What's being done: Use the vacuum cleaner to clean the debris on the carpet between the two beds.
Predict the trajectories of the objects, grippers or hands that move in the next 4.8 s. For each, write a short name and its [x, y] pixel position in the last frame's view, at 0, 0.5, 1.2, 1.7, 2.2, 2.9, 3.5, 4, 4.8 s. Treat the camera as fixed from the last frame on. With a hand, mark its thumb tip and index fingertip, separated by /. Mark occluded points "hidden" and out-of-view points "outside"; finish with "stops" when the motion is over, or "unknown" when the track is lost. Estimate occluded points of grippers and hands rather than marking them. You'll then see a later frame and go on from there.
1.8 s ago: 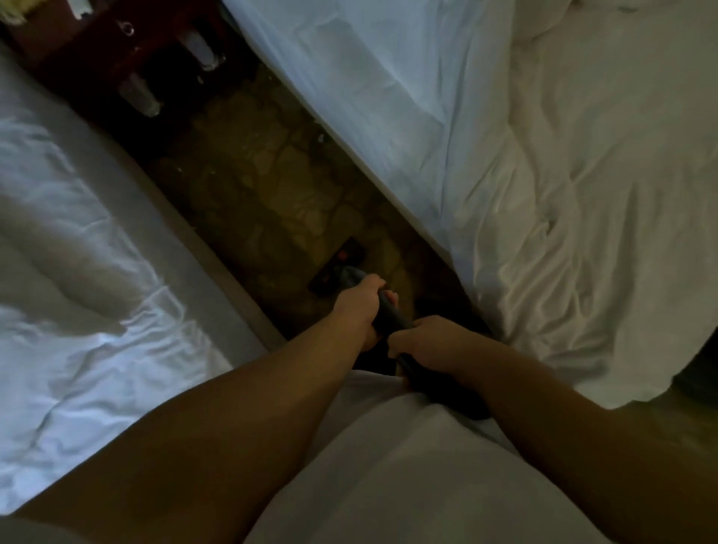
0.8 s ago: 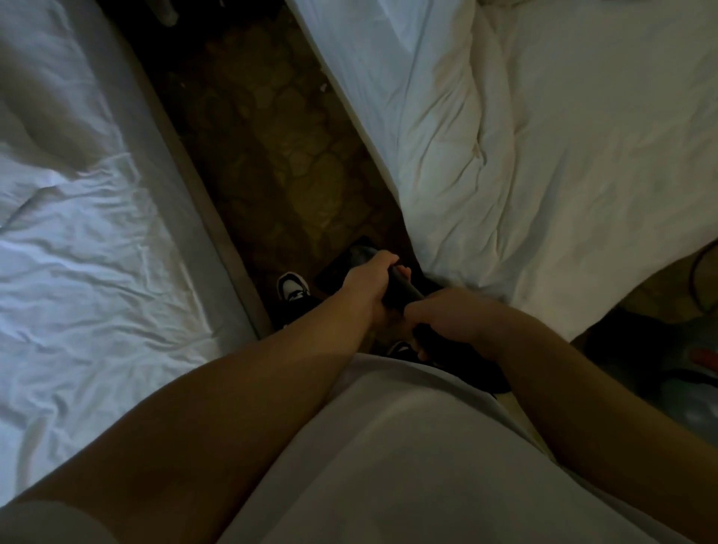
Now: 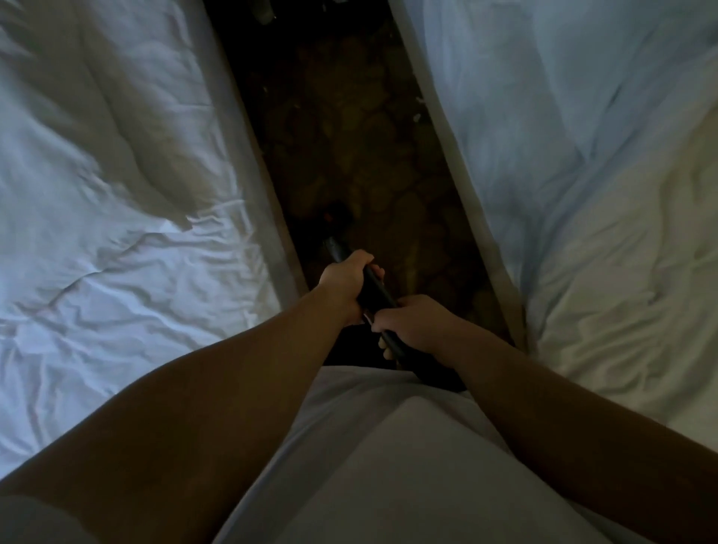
black vacuum cleaner wand with floor head: [374, 289] [331, 216] [327, 49] outside outside outside [452, 28] outside outside
left hand: [374, 260]/[373, 269] [333, 189]/[333, 199] [327, 32]/[328, 39] outside outside outside [469, 35]/[465, 30] outside outside
right hand: [374, 324]/[377, 332] [328, 245]/[335, 260] [326, 64]/[333, 83] outside outside outside [430, 20]/[429, 45] outside outside

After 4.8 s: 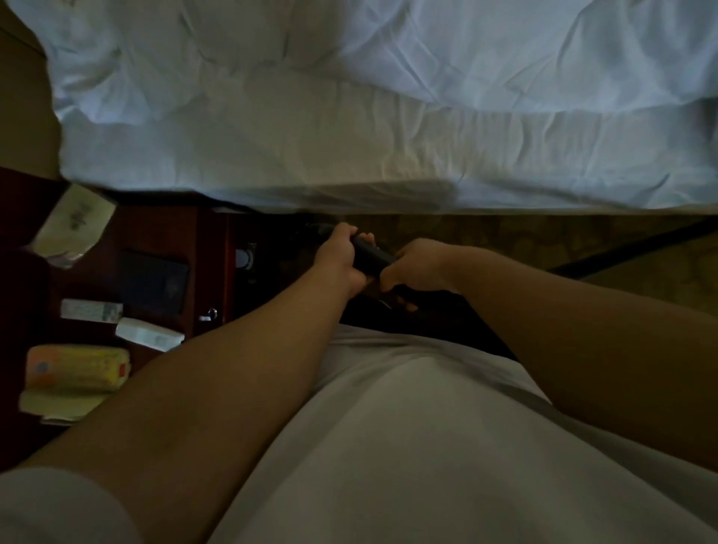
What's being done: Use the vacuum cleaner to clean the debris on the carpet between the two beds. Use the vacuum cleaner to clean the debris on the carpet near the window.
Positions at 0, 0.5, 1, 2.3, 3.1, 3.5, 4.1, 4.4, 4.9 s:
black vacuum cleaner wand with floor head: [369, 257] [497, 272] [694, 309] outside outside outside outside outside outside
left hand: [362, 232]/[363, 237] [486, 243]/[487, 248] [670, 270]/[677, 280] outside outside outside outside outside outside
right hand: [382, 289]/[389, 288] [515, 308]/[526, 312] outside outside outside outside outside outside outside

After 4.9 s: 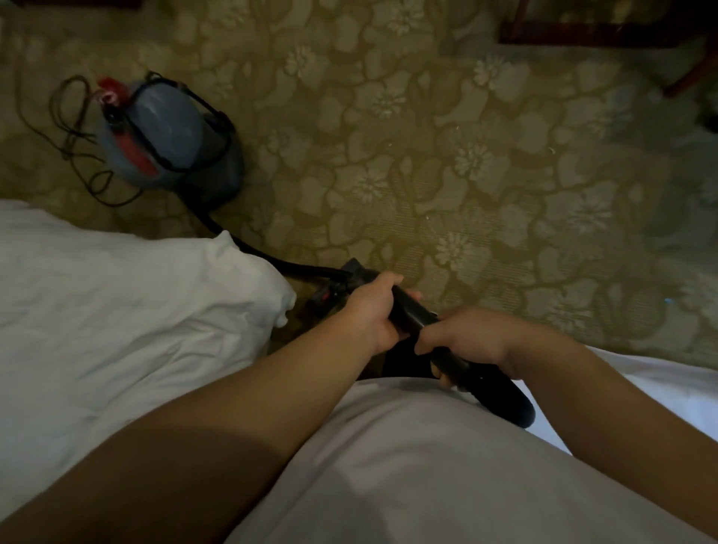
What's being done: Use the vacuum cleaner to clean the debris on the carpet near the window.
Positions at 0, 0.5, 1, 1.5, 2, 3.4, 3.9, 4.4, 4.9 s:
black vacuum cleaner wand with floor head: [409, 312] [383, 353] [288, 462] [338, 445] [452, 331] [343, 312] [321, 405] [343, 394] [363, 195]
left hand: [406, 281]/[406, 289] [376, 324]/[382, 332] [279, 424]/[288, 429] [338, 398]/[343, 403] [472, 298]/[467, 304] [369, 310]/[367, 312] [348, 400]/[344, 403] [372, 394]/[369, 392] [388, 195]/[385, 196]
right hand: [414, 350]/[422, 360] [397, 390]/[408, 395] [294, 512]/[308, 501] [332, 509]/[342, 497] [430, 372]/[433, 372] [306, 313]/[304, 319] [282, 416]/[280, 418] [304, 405]/[308, 404] [331, 197]/[332, 210]

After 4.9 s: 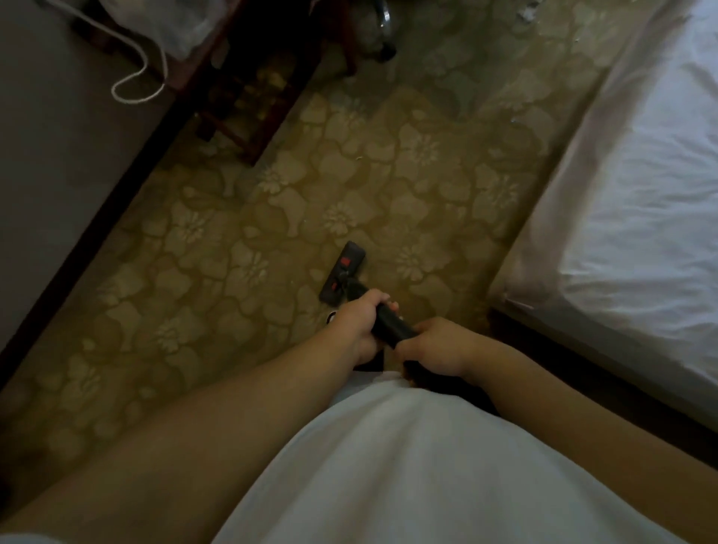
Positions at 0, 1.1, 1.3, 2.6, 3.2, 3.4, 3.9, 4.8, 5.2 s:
black vacuum cleaner wand with floor head: [389, 325] [252, 271] [309, 254] [352, 149] [255, 143] [292, 145] [505, 168] [378, 82] [311, 30]
left hand: [392, 301]/[392, 305] [253, 256]/[253, 257] [308, 241]/[309, 243] [357, 133]/[358, 139] [262, 135]/[261, 135] [299, 136]/[299, 138] [511, 158]/[512, 156] [390, 75]/[389, 73] [324, 26]/[324, 27]
right hand: [391, 359]/[398, 363] [252, 288]/[266, 296] [317, 268]/[329, 275] [351, 158]/[361, 171] [248, 152]/[263, 166] [286, 156]/[300, 169] [500, 183]/[505, 200] [366, 87]/[372, 104] [298, 26]/[307, 45]

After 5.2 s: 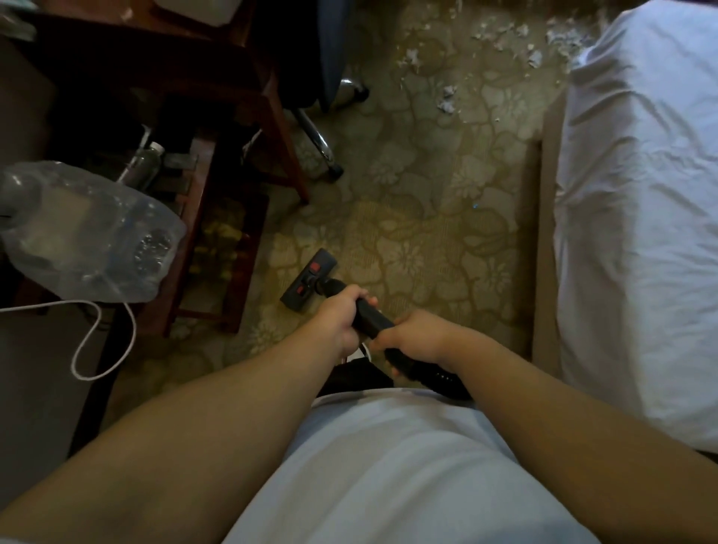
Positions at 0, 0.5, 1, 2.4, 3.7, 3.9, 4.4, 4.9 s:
black vacuum cleaner wand with floor head: [369, 319] [473, 294] [594, 234] [559, 134] [566, 29] outside outside outside
left hand: [370, 296]/[371, 298] [480, 271]/[479, 278] [603, 218]/[608, 220] [570, 141]/[565, 141] [577, 37]/[570, 44] outside outside outside
right hand: [371, 342]/[380, 349] [469, 316]/[469, 329] [582, 246]/[575, 260] [554, 122]/[545, 144] [558, 15]/[547, 43] outside outside outside

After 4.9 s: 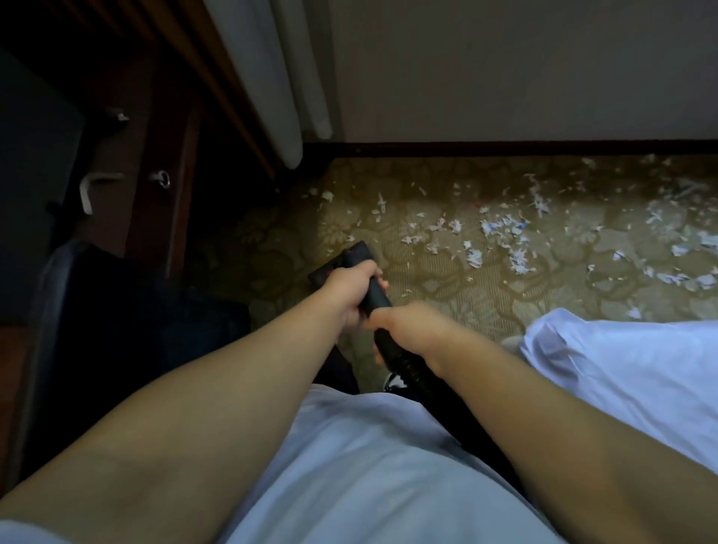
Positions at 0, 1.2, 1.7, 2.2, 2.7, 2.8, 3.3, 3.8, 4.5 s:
black vacuum cleaner wand with floor head: [374, 297] [358, 176] [479, 320] [526, 394] [438, 331] [405, 311] [315, 277] [400, 355] [631, 529]
left hand: [380, 275]/[381, 280] [367, 165]/[362, 164] [484, 302]/[480, 304] [527, 371]/[523, 373] [440, 312]/[439, 312] [408, 293]/[408, 295] [321, 263]/[325, 266] [403, 336]/[404, 338] [627, 498]/[631, 506]
right hand: [367, 328]/[372, 336] [349, 202]/[347, 202] [474, 354]/[471, 358] [529, 441]/[530, 447] [436, 368]/[435, 374] [402, 347]/[403, 353] [311, 306]/[312, 313] [406, 397]/[402, 402] outside

